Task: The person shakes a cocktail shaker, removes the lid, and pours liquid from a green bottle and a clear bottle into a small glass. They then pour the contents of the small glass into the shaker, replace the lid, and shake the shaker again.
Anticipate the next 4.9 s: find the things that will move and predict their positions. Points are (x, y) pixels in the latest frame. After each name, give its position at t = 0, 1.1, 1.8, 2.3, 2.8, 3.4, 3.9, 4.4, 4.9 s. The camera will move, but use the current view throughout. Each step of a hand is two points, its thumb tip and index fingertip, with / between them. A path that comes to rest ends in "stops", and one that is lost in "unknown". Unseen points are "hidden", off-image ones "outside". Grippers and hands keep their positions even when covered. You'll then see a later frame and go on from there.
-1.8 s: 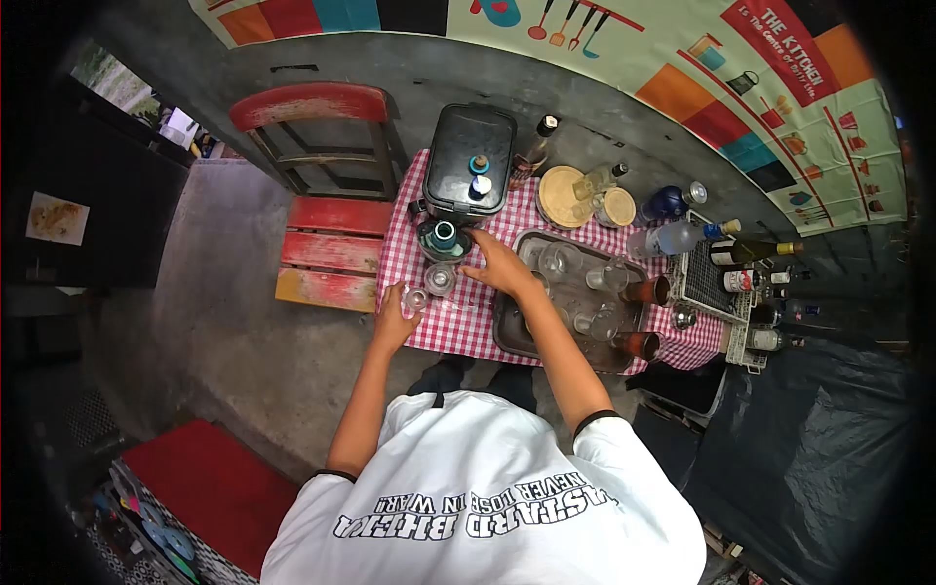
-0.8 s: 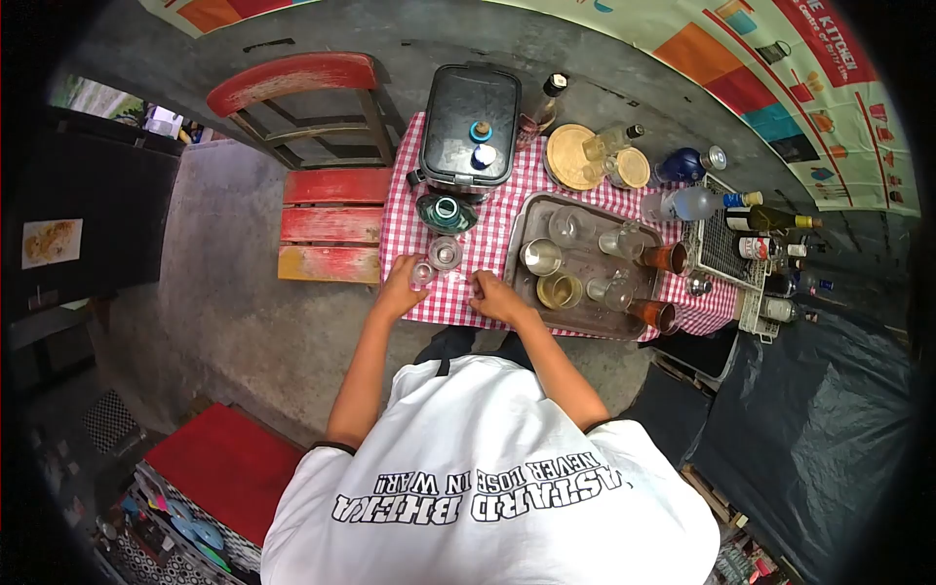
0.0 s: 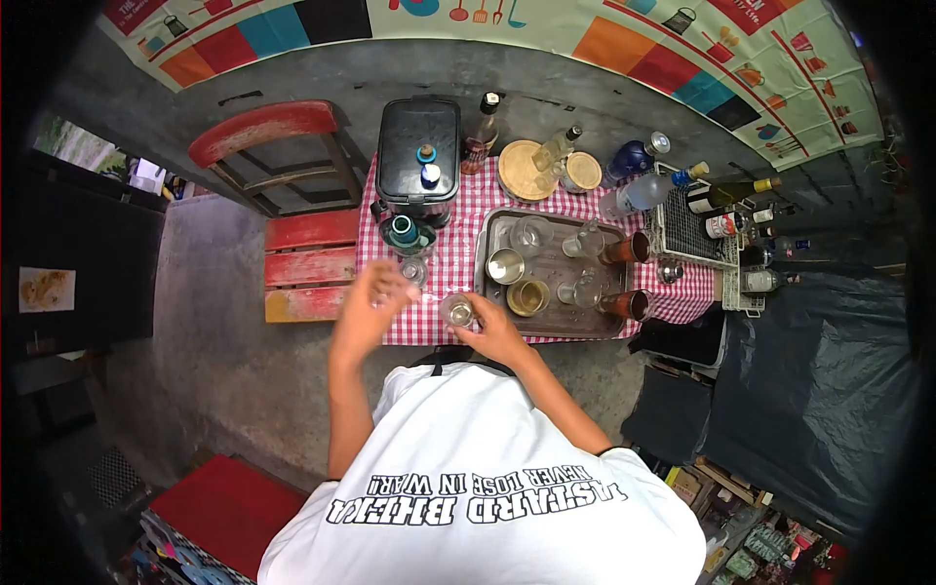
green glass bottle with blue neck band: (407, 234) (401, 229) (318, 233) (502, 274) (617, 313) (664, 333) (591, 317) (463, 293) (440, 302)
small clear shot glass: (458, 312) (502, 307) (492, 268) (554, 260) (637, 272) (625, 267) (613, 263) (548, 275) (532, 306)
left hand: (425, 311)/(408, 276) (412, 250)/(399, 215) (325, 257)/(293, 216) (527, 309)/(467, 236) (620, 369)/(615, 295) (649, 396)/(676, 310) (589, 377)/(608, 317) (468, 347)/(488, 256) (416, 355)/(456, 251)
right hand: (453, 331)/(457, 298) (490, 320)/(501, 298) (468, 285)/(477, 255) (561, 264)/(548, 240) (644, 282)/(622, 261) (650, 291)/(627, 275) (622, 283)/(587, 254) (533, 287)/(542, 256) (505, 336)/(530, 279)

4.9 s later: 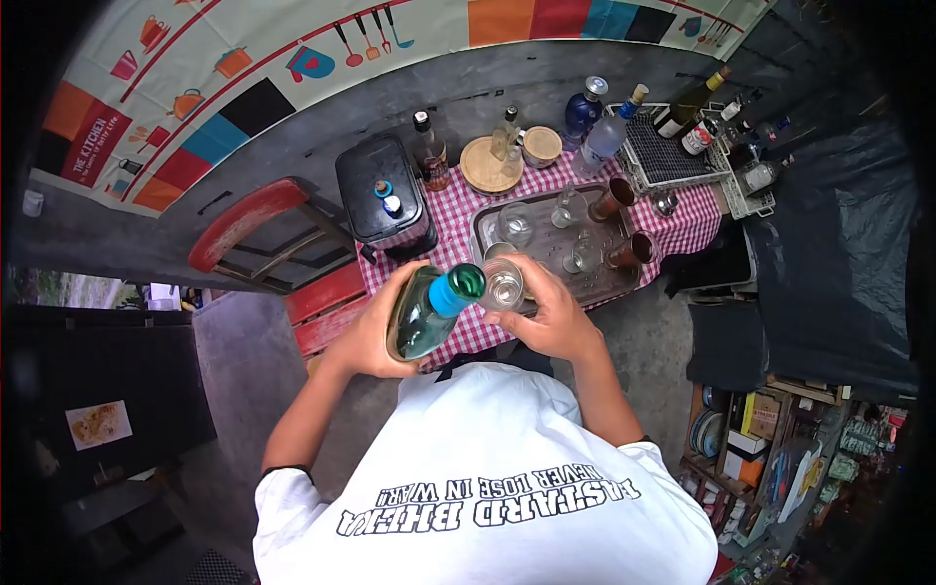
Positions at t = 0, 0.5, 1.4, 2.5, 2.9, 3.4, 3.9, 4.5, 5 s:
green glass bottle with blue neck band: (424, 312) (397, 303) (379, 296) (376, 299) (375, 298) (376, 304) (370, 321) stops
small clear shot glass: (502, 285) (507, 298) (492, 307) (483, 307) (483, 308) (480, 307) (471, 314) stops
left hand: (422, 365)/(424, 263) (391, 344)/(408, 246) (371, 341)/(399, 249) (363, 344)/(394, 253) (363, 337)/(394, 251) (367, 350)/(388, 257) (359, 369)/(375, 274) (356, 362)/(374, 269) (352, 359)/(377, 268)
right hand: (486, 321)/(491, 262) (494, 326)/(498, 272) (484, 330)/(484, 284) (469, 330)/(474, 287) (467, 329)/(471, 288) (464, 331)/(469, 288) (457, 340)/(457, 298) stops

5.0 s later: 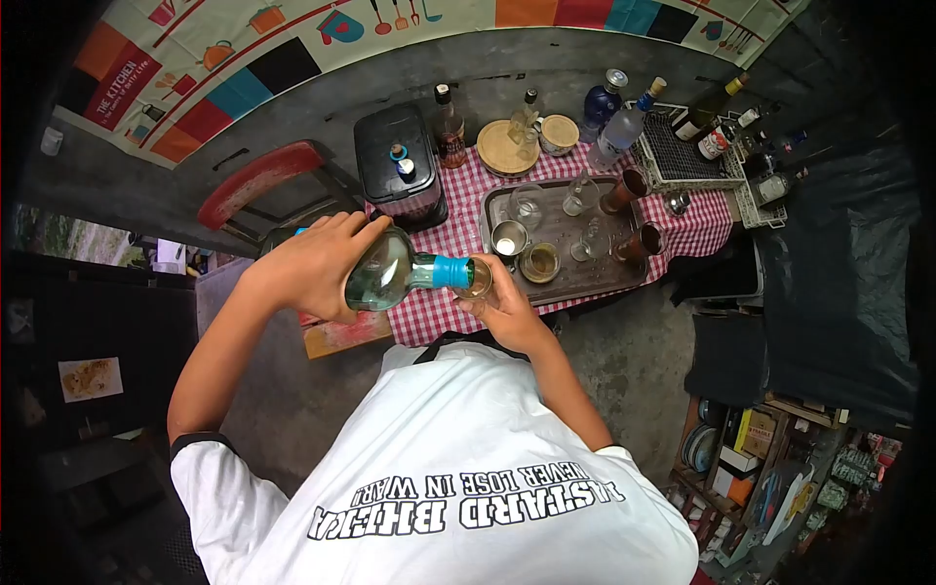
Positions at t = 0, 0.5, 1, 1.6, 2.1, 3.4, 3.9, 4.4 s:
green glass bottle with blue neck band: (366, 266) (367, 269) (379, 277) (370, 287) (370, 292) (418, 300) (509, 296) (524, 313)
small clear shot glass: (474, 279) (474, 281) (477, 277) (512, 276) (524, 240) (535, 227) (574, 257) (595, 276)
left hand: (347, 306)/(384, 216) (350, 312)/(384, 219) (371, 326)/(385, 226) (393, 313)/(351, 256) (394, 317)/(352, 267) (433, 332)/(393, 268) (521, 339)/(491, 263) (528, 359)/(504, 272)
right hand: (457, 303)/(463, 261) (457, 304)/(462, 261) (460, 303)/(462, 254) (500, 293)/(508, 262) (516, 255)/(527, 231) (529, 247)/(530, 222) (570, 280)/(564, 243) (595, 303)/(581, 259)

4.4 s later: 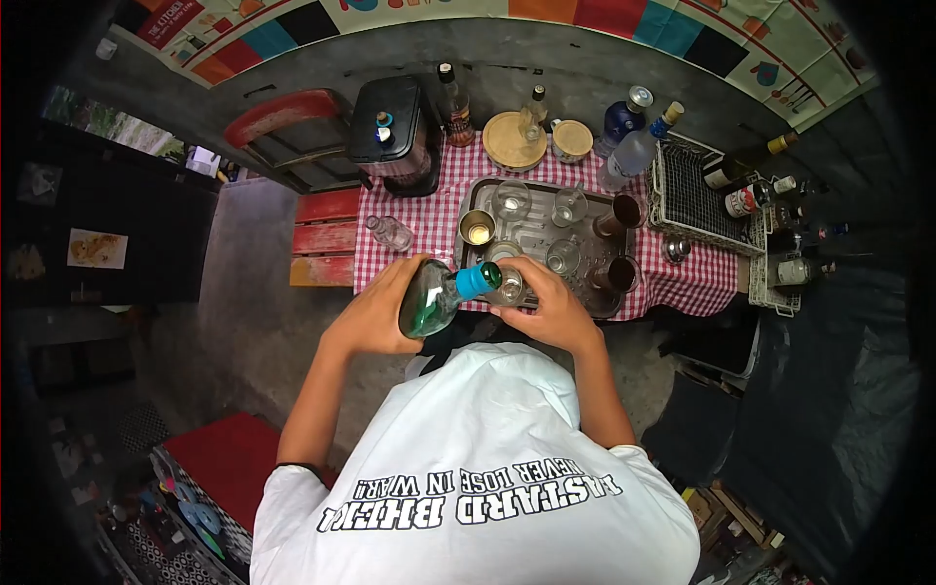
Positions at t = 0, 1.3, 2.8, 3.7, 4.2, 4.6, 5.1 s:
green glass bottle with blue neck band: (430, 298) (399, 293) (385, 289) (383, 287) (382, 287) (376, 291) (331, 266)
small clear shot glass: (507, 287) (503, 292) (491, 292) (489, 290) (487, 286) (478, 284) (460, 267)
left hand: (418, 343)/(423, 254) (381, 342)/(409, 244) (372, 335)/(399, 240) (369, 338)/(396, 238) (367, 338)/(392, 238) (362, 341)/(379, 243) (355, 301)/(322, 237)
right hand: (498, 314)/(498, 264) (491, 316)/(489, 270) (475, 315)/(478, 270) (476, 313)/(474, 269) (472, 311)/(473, 265) (466, 312)/(463, 266) (444, 291)/(450, 251)

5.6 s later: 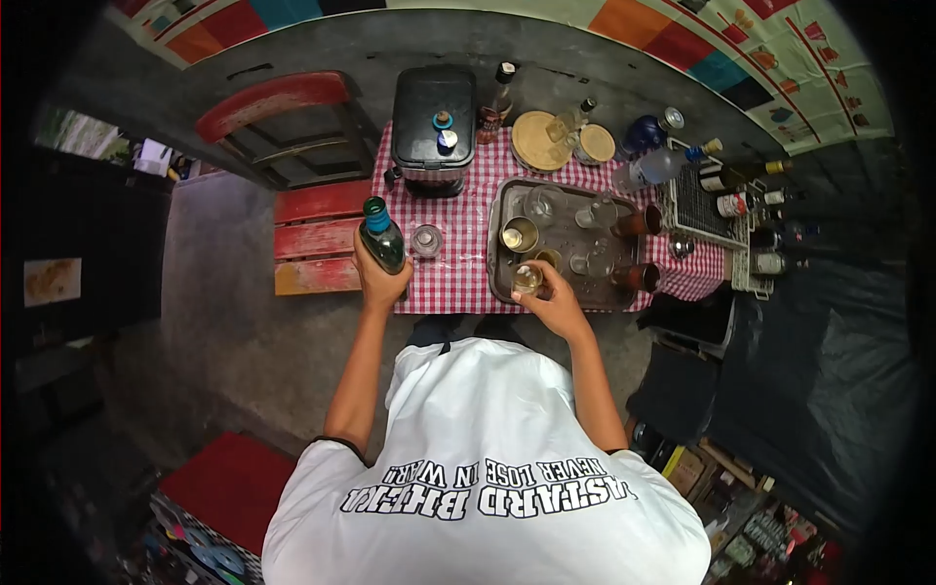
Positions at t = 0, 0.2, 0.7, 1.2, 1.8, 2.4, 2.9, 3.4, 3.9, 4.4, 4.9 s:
green glass bottle with blue neck band: (383, 241) (385, 224) (387, 213) (390, 240) (386, 244) (388, 243) (388, 243) (388, 245) (390, 245) (378, 248) (415, 269)
small clear shot glass: (528, 278) (528, 281) (527, 289) (536, 270) (539, 246) (548, 235) (532, 232) (533, 246) (527, 264) (532, 261) (553, 244)
left hand: (406, 260)/(357, 227) (408, 244)/(365, 206) (411, 230)/(370, 192) (411, 256)/(371, 214) (408, 260)/(369, 221) (408, 261)/(367, 221) (409, 261)/(368, 221) (410, 270)/(364, 214) (408, 271)/(368, 212) (403, 274)/(364, 220) (429, 331)/(407, 221)
right hand: (512, 297)/(521, 269) (511, 293)/(525, 269) (510, 299)/(525, 276) (522, 282)/(537, 261) (529, 260)/(544, 236) (540, 251)/(556, 221) (524, 253)/(542, 230) (522, 261)/(541, 241) (517, 275)/(533, 255) (521, 270)/(535, 246) (541, 273)/(549, 223)

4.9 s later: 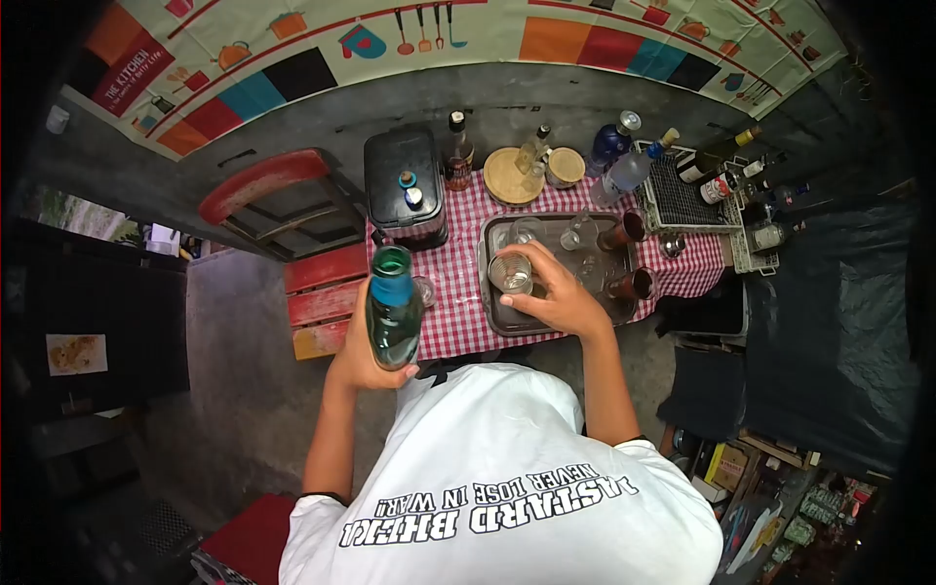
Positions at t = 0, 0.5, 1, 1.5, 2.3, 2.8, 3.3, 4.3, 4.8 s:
green glass bottle with blue neck band: (393, 317) (499, 325) (523, 345) (526, 348) (514, 346) stops
small clear shot glass: (512, 273) (591, 307) (612, 323) (610, 325) (596, 323) stops
left hand: (415, 370)/(381, 277) (490, 378)/(487, 275) (515, 390)/(516, 297) (510, 386)/(526, 296) (501, 394)/(512, 293) (501, 395)/(510, 294) (503, 397)/(513, 297) (504, 395)/(514, 296) (508, 388)/(519, 298)
right hand: (504, 302)/(506, 254) (584, 342)/(581, 286) (605, 353)/(602, 302) (603, 349)/(602, 309) (591, 347)/(587, 306) stops

